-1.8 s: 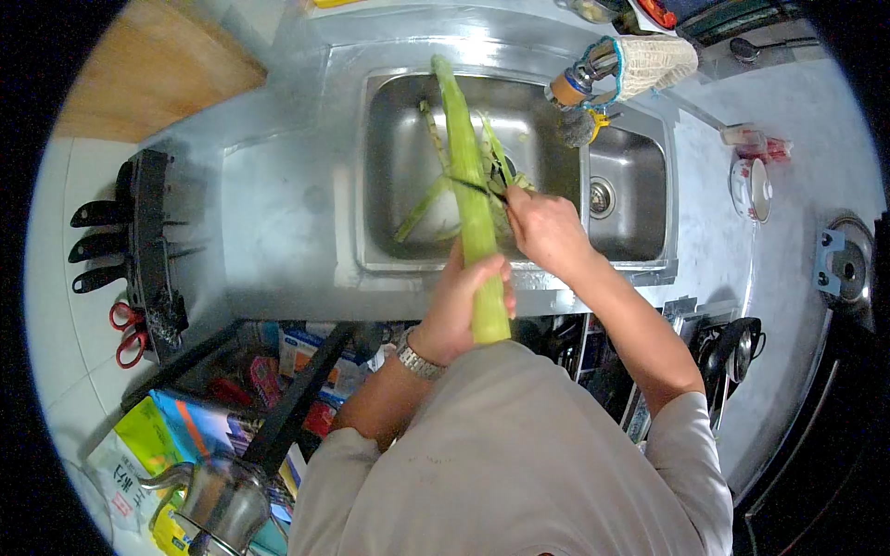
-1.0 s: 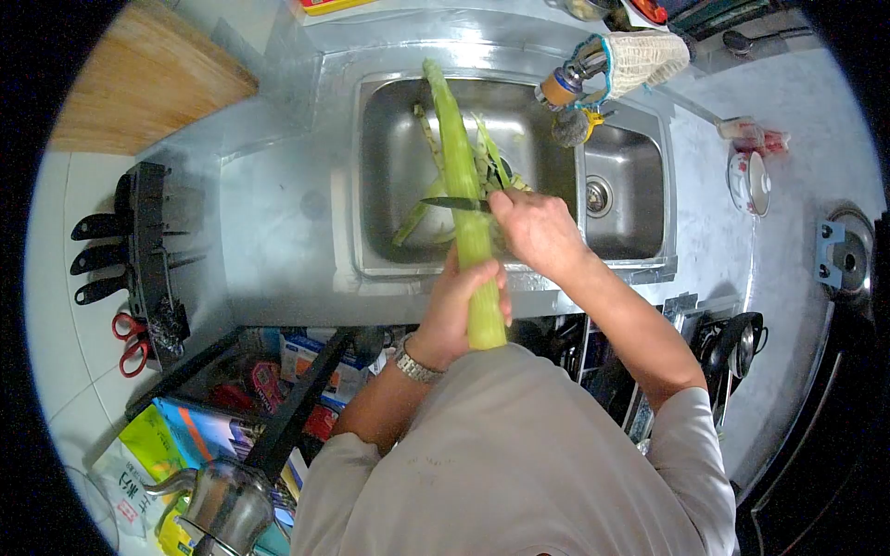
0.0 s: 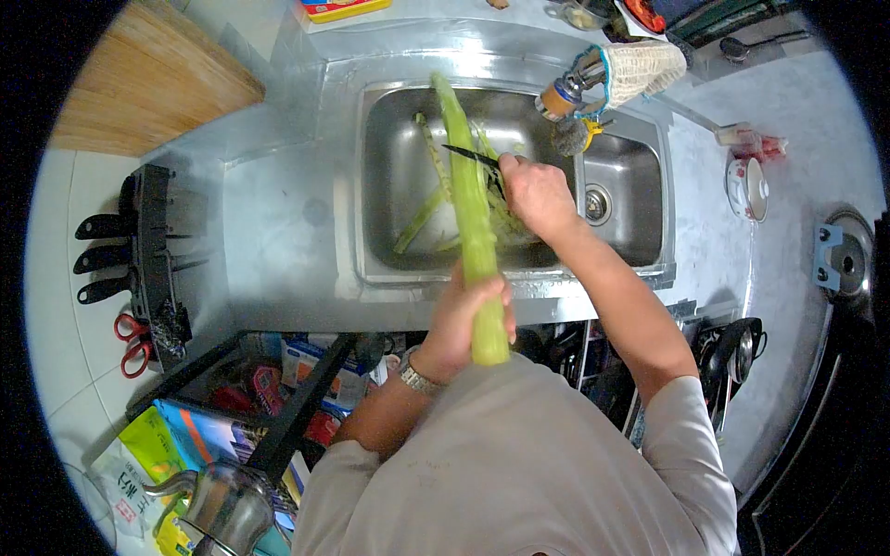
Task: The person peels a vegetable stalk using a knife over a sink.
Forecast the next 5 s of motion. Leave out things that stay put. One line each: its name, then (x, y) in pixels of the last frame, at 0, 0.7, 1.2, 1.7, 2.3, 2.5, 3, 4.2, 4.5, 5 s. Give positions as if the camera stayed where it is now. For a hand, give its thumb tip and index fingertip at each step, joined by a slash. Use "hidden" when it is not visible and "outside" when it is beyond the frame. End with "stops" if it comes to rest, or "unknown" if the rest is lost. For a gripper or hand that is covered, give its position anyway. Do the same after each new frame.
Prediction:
black paring knife: (491, 163) (538, 187) (559, 186) (540, 198) (512, 218) (496, 234) (484, 228) (483, 219) (484, 206) (482, 192)
left hand: (499, 281)/(497, 265) (499, 277)/(493, 257) (496, 274)/(490, 253) (498, 270)/(491, 251) (503, 273)/(477, 234) (501, 271)/(480, 240) (502, 274)/(480, 243) (506, 274)/(483, 236) stops
right hand: (514, 178)/(515, 171) (557, 203)/(557, 193) (567, 202)/(570, 181) (493, 229)/(495, 229) (514, 230)/(519, 211) (515, 246)/(519, 232) (508, 241)/(508, 226) (508, 233)/(507, 221) (508, 219)/(510, 211) (507, 204)/(507, 197)

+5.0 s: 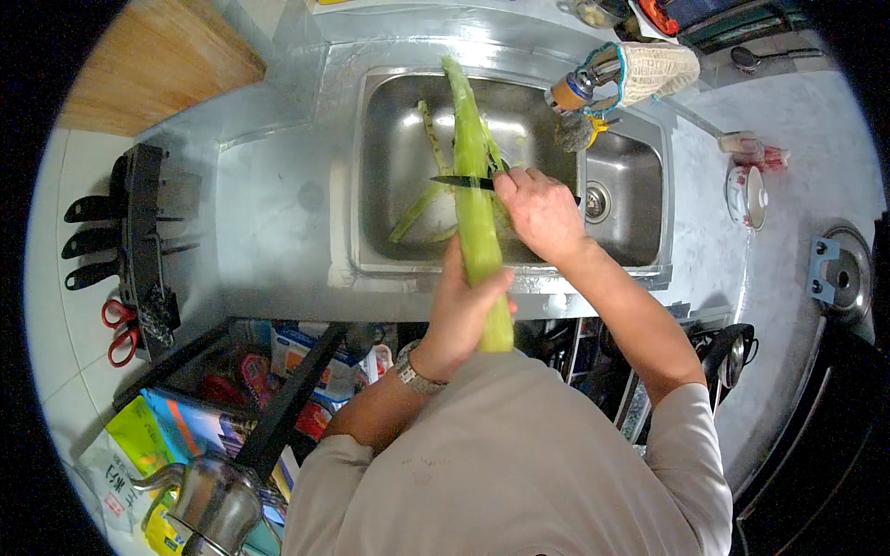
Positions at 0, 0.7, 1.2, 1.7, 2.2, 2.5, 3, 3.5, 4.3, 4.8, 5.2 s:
long green vegetable stalk: (474, 204) (474, 206) (471, 201) (480, 201) (473, 186) (475, 192) (477, 197) (481, 195) stops
black paring knife: (485, 183) (494, 148) (495, 159) (500, 171) (497, 174) (507, 179) (489, 228) (495, 230) (500, 183) (505, 226) (497, 244)
left hand: (510, 272)/(483, 227) (509, 277)/(483, 232) (505, 274)/(475, 228) (500, 267)/(494, 232) (484, 217)/(490, 219) (497, 225)/(492, 223) (510, 241)/(505, 233) (511, 250)/(508, 234) (516, 251)/(505, 226) (510, 247)/(506, 224) (509, 246)/(509, 233)
right hand: (510, 197)/(511, 190) (520, 164)/(518, 156) (478, 174)/(483, 178) (498, 186)/(480, 200) (485, 190)/(483, 194) (519, 193)/(527, 189) (515, 243)/(518, 228) (513, 250)/(523, 234) (523, 200)/(527, 193) (520, 240)/(529, 232) (520, 253)/(527, 242)

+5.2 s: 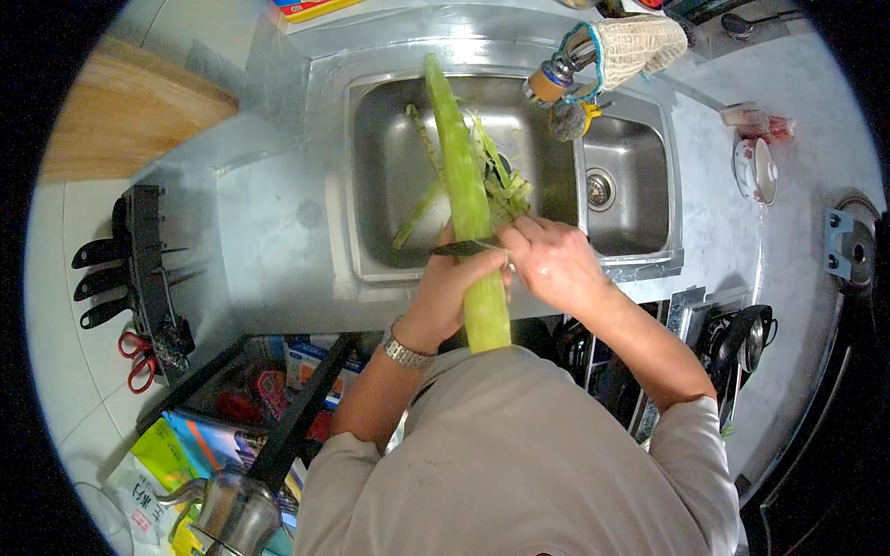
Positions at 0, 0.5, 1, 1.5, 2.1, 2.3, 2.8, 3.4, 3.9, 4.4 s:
long green vegetable stalk: (469, 203) (468, 205) (472, 213) (470, 212) (471, 213) (471, 212) (466, 211) (474, 201) (476, 186) (474, 135)
black paring knife: (487, 249) (490, 218) (487, 204) (486, 187) (494, 163) (515, 152) (518, 168) (494, 165) (505, 169) (536, 160)
left hand: (496, 251)/(498, 237) (502, 255)/(495, 238) (504, 262)/(496, 240) (505, 269)/(490, 232) (501, 272)/(494, 245) (502, 270)/(496, 242) (494, 267)/(489, 239) (511, 262)/(499, 225) (494, 207)/(492, 186) (526, 214)/(512, 165)
right hand: (512, 256)/(517, 245) (514, 230)/(519, 222) (513, 219)/(517, 210) (516, 206)/(514, 196) (506, 177)/(510, 175) (501, 163)/(501, 172) (522, 173)/(530, 170) (475, 184)/(478, 190) (490, 191)/(486, 186) (513, 190)/(494, 168)

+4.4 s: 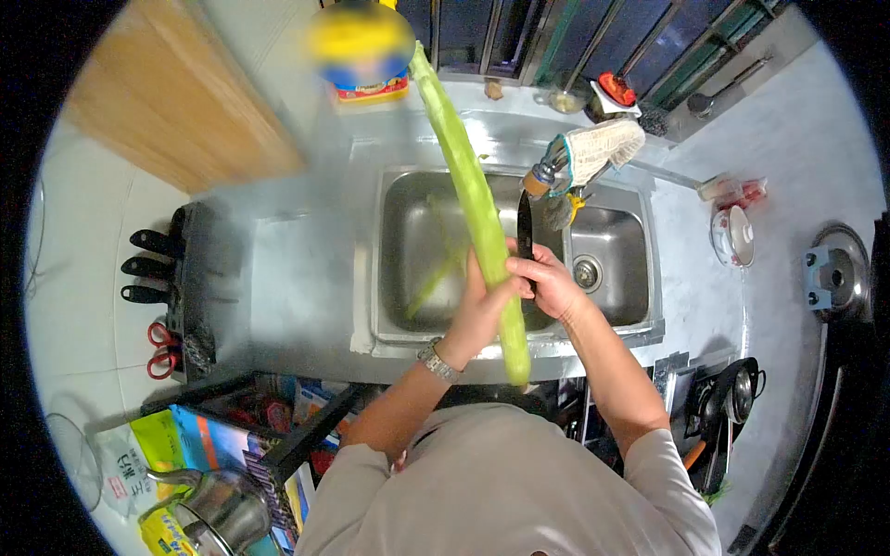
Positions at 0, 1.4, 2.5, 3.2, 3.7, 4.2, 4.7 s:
long green vegetable stalk: (481, 218) (616, 217) (614, 242) stops
black paring knife: (524, 239) (707, 218) (653, 218) (653, 204) (657, 195) (668, 174) (666, 178)
left hand: (515, 276)/(506, 241) (585, 294)/(592, 223) (612, 300)/(617, 234) (606, 293)/(608, 230) (609, 295)/(612, 236) (601, 306)/(608, 242) (602, 304)/(611, 239)
right hand: (507, 260)/(494, 245) (705, 243)/(715, 225) (670, 244)/(678, 233) (669, 233)/(677, 222) (671, 224)/(679, 216) (683, 204)/(689, 198) (680, 206)/(686, 201)

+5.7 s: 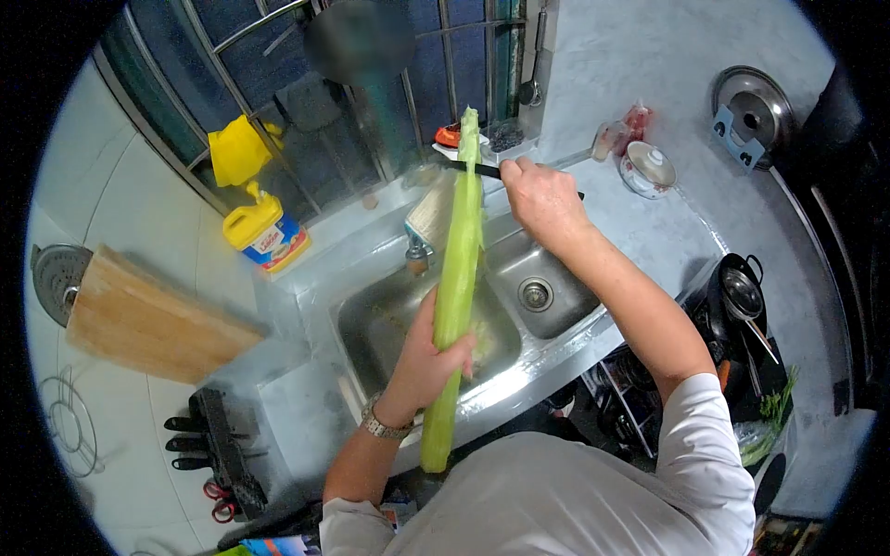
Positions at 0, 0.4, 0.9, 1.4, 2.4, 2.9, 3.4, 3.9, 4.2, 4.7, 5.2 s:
long green vegetable stalk: (456, 288) (461, 287) (465, 286) (466, 282) (403, 276) (369, 321) (426, 338) (411, 343) (402, 341) (402, 340) (400, 330)
black paring knife: (492, 172) (502, 160) (506, 152) (517, 134) (440, 220) (460, 353) (476, 367) (465, 377) (462, 360) (470, 363) (445, 381)
left hand: (471, 342)/(457, 285) (476, 345)/(462, 285) (480, 345)/(468, 289) (476, 348)/(465, 289) (429, 345)/(405, 300) (371, 314)/(377, 300) (396, 324)/(418, 315) (412, 350)/(439, 348) (397, 342)/(420, 342) (389, 334)/(409, 332) (385, 319)/(406, 320)
right hand: (518, 183)/(518, 178) (527, 174)/(525, 170) (529, 163)/(529, 161) (536, 155)/(535, 150) (420, 241)/(412, 242) (450, 369)/(446, 361) (459, 384)/(463, 368) (448, 393)/(457, 367) (461, 373)/(462, 364) (479, 366)/(478, 357) (471, 380)/(454, 363)

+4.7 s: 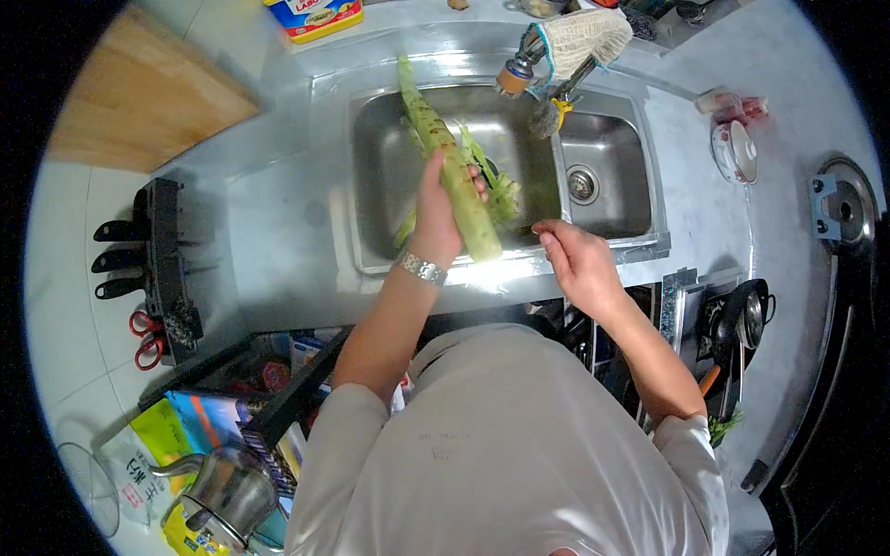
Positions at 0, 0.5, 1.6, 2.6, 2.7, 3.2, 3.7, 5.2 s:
long green vegetable stalk: (451, 164) (457, 149) (466, 151) (460, 152) (464, 159) (450, 162) (441, 161) (444, 158)
black paring knife: (533, 229) (508, 241) (504, 204) (517, 149) (518, 144) (587, 99) (513, 205) (509, 211)
left hand: (438, 149)/(463, 157) (443, 127)/(469, 141) (450, 125)/(473, 141) (445, 129)/(467, 139) (449, 132)/(468, 145) (446, 147)/(462, 160) (428, 142)/(452, 148) (425, 134)/(452, 142)
right hand: (544, 239)/(543, 226) (543, 255)/(533, 224) (531, 224)/(532, 214) (512, 209)/(494, 168) (522, 172)/(514, 133) (574, 111)/(569, 98) (521, 217)/(524, 208) (540, 229)/(525, 196)

